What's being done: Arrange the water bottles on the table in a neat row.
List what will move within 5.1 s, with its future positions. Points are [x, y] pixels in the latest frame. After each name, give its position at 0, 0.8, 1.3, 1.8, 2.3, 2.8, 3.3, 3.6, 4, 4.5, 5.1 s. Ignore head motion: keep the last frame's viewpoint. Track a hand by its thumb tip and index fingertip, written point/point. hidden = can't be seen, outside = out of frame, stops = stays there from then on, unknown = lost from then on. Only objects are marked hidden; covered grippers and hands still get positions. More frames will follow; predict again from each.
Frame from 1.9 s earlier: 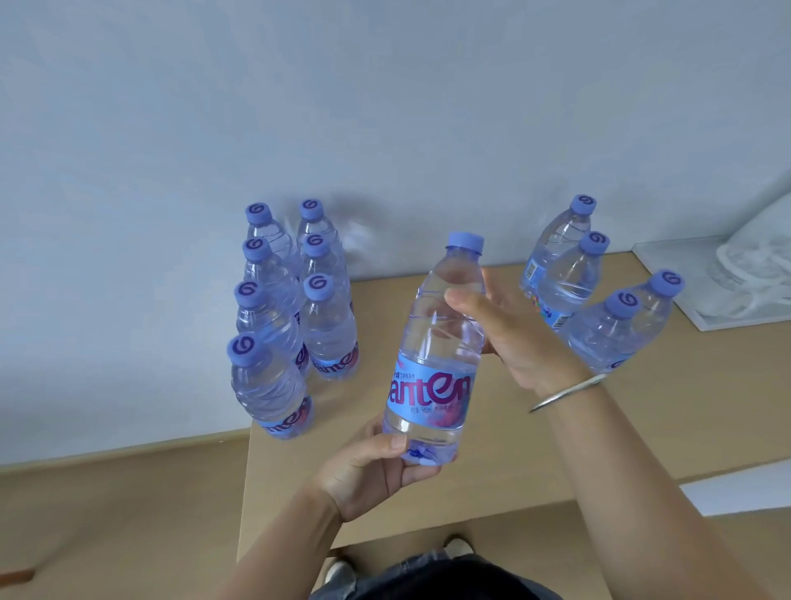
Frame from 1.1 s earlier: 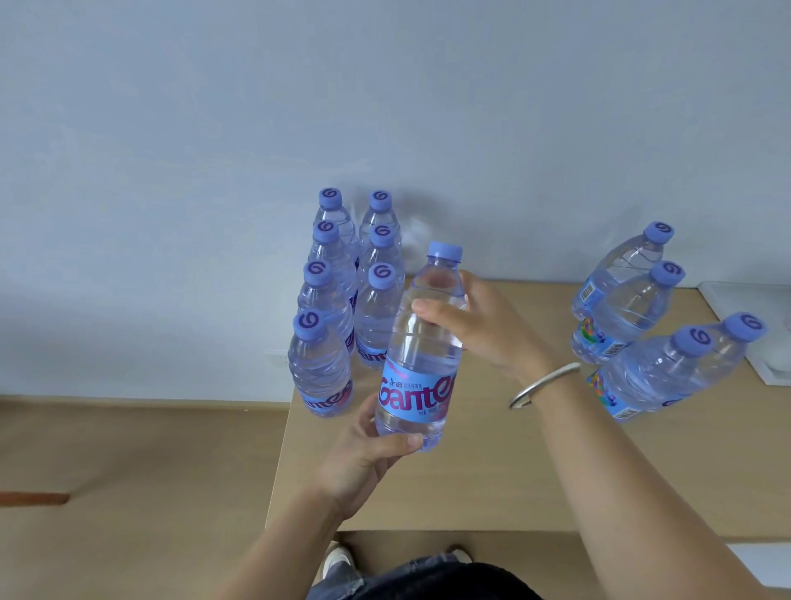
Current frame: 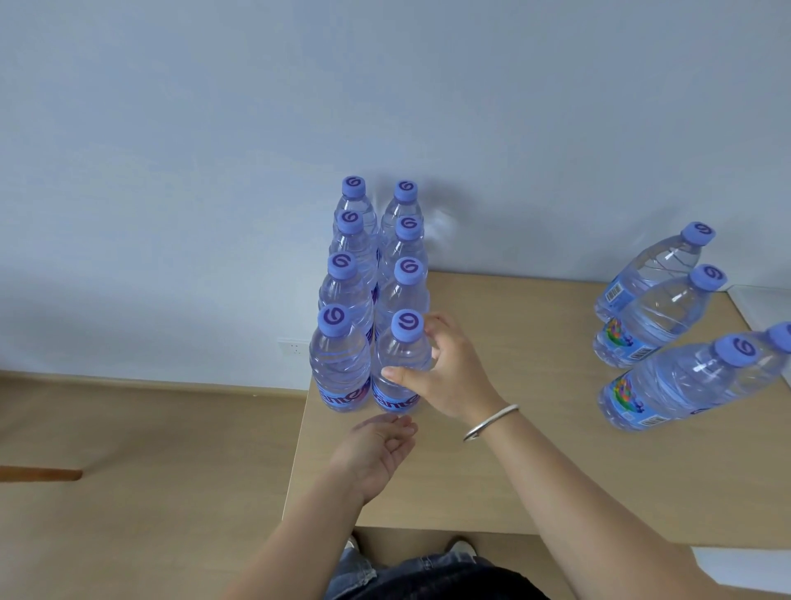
clear water bottle with blue cap: [672, 384] [672, 384] [668, 381] [624, 342] [557, 316] [554, 310] [533, 301] [486, 274] [459, 252] [449, 237] [450, 242]
left hand: [410, 437]/[405, 418] [479, 446]/[464, 413] [524, 432]/[507, 397] [588, 428]/[590, 379] [563, 398]/[535, 358] [579, 403]/[534, 366] [537, 377]/[514, 346] [489, 336]/[476, 307] [465, 309]/[450, 294] [462, 293]/[446, 280] [501, 336]/[470, 309]
right hand: [381, 369]/[393, 330] [627, 349]/[645, 339] [657, 369]/[708, 367] [682, 337]/[673, 299] [556, 293]/[573, 264] [554, 283]/[558, 268] [529, 291]/[532, 258] [480, 275]/[487, 240] [454, 257]/[458, 237] [440, 244]/[459, 217] [659, 201]/[703, 178]

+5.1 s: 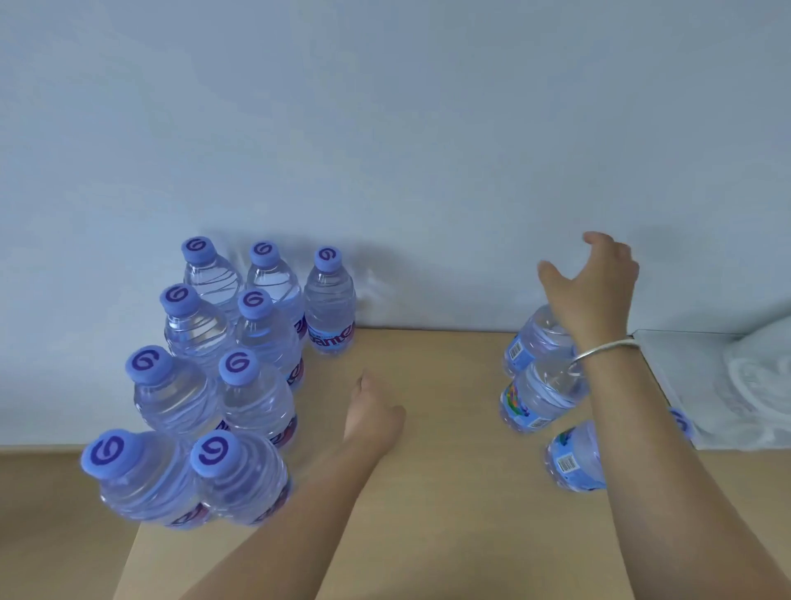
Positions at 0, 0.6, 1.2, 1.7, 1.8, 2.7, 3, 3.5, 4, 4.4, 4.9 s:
clear water bottle with blue cap: [536, 338] [551, 334] [507, 320] [455, 409] [465, 410] [406, 368] [394, 357] [365, 370] [346, 364] [330, 352] [324, 346]
left hand: [393, 409]/[364, 374] [408, 406]/[383, 361] [456, 366]/[411, 323] [397, 474]/[440, 433] [419, 478]/[456, 437] [386, 506]/[417, 436] [396, 463]/[395, 405] [386, 463]/[389, 418] [367, 459]/[357, 410] [350, 425]/[345, 402] [339, 394]/[335, 379]
right hand: [541, 265]/[583, 239] [560, 306]/[592, 310] [525, 254]/[544, 262] [484, 272]/[480, 251] [485, 241]/[485, 217] [408, 281]/[407, 261] [380, 308]/[399, 278] [336, 325]/[382, 299] [321, 352]/[371, 315] [301, 364]/[348, 330] [301, 363]/[337, 330]

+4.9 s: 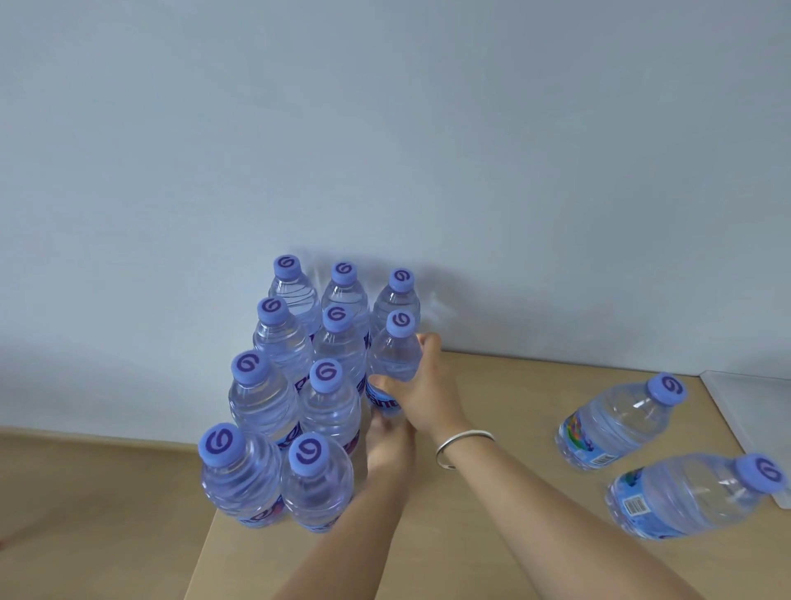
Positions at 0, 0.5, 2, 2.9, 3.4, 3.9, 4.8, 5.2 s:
clear water bottle with blue cap: [618, 422] [618, 422] [576, 419] [522, 411] [467, 409] [407, 427] [392, 423] [393, 417]
right hand: [371, 377]/[406, 348] [370, 391]/[414, 329] [604, 390]/[607, 343] [518, 343]/[504, 313] [447, 382]/[459, 342] [383, 425]/[408, 382] [376, 431]/[393, 384] [382, 433]/[389, 372]

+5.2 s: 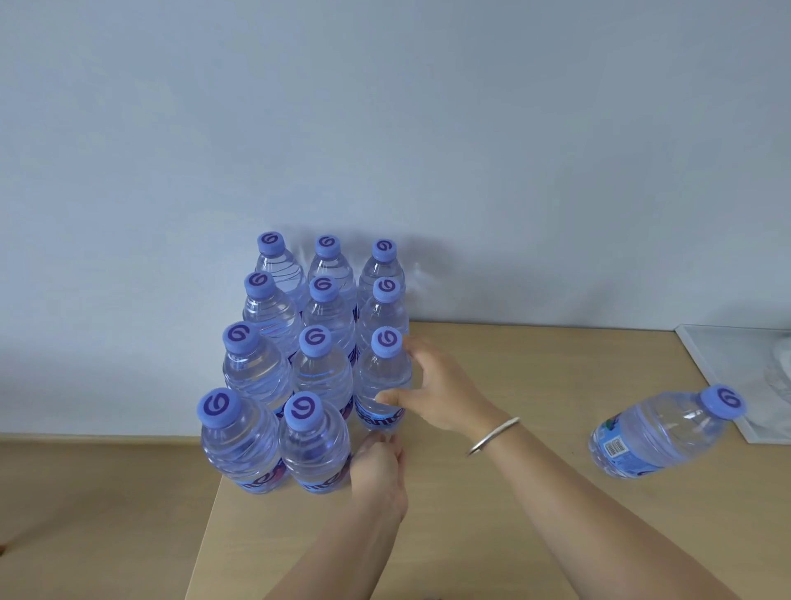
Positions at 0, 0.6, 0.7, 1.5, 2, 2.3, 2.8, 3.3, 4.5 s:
clear water bottle with blue cap: [661, 432] [661, 432] [661, 432] [686, 432] [661, 426] [601, 390] [556, 400] [489, 433] [383, 446]
left hand: [390, 458]/[379, 433] [434, 470]/[431, 457] [466, 480]/[464, 466] [587, 466]/[577, 444] [597, 458]/[621, 475] [563, 449]/[566, 438] [578, 509]/[537, 451] [513, 531]/[492, 480] [391, 510]/[399, 482]
right hand: [374, 394]/[377, 338] [543, 383]/[569, 355] [644, 407]/[701, 385] [660, 409]/[687, 399] [691, 389]/[658, 357] [601, 358]/[566, 342] [559, 391]/[508, 348] [482, 409]/[443, 358] [361, 469]/[385, 407]

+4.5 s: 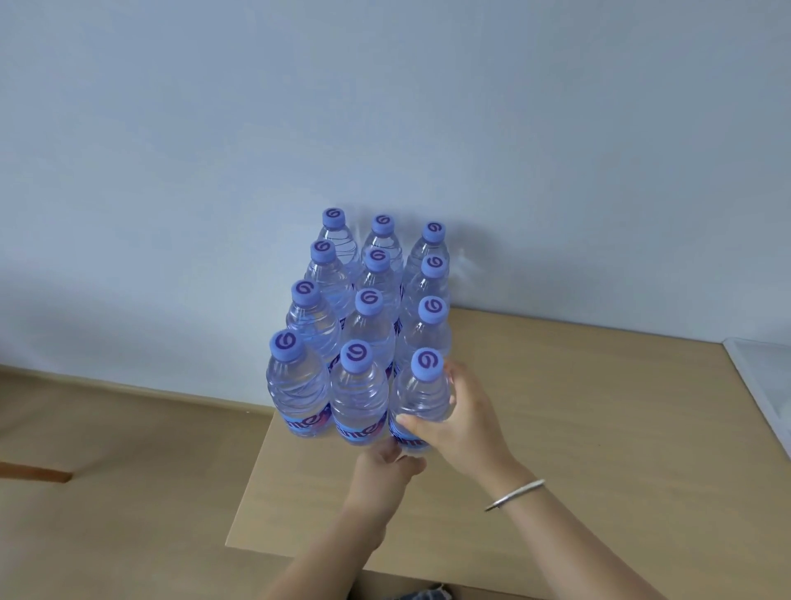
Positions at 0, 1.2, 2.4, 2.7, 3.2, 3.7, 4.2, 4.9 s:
left hand: [421, 463]/[430, 440] [285, 350]/[312, 367] [297, 261]/[315, 295] [316, 275]/[333, 280] [320, 218]/[335, 249] [291, 236]/[297, 243] [336, 442]/[318, 386] [345, 431]/[316, 390]
right hand: [399, 419]/[425, 367] [453, 359]/[420, 365] [456, 272]/[418, 286] [441, 275]/[423, 280] [458, 245]/[432, 265] [462, 276]/[451, 278] [394, 467]/[427, 392] [390, 452]/[420, 396]

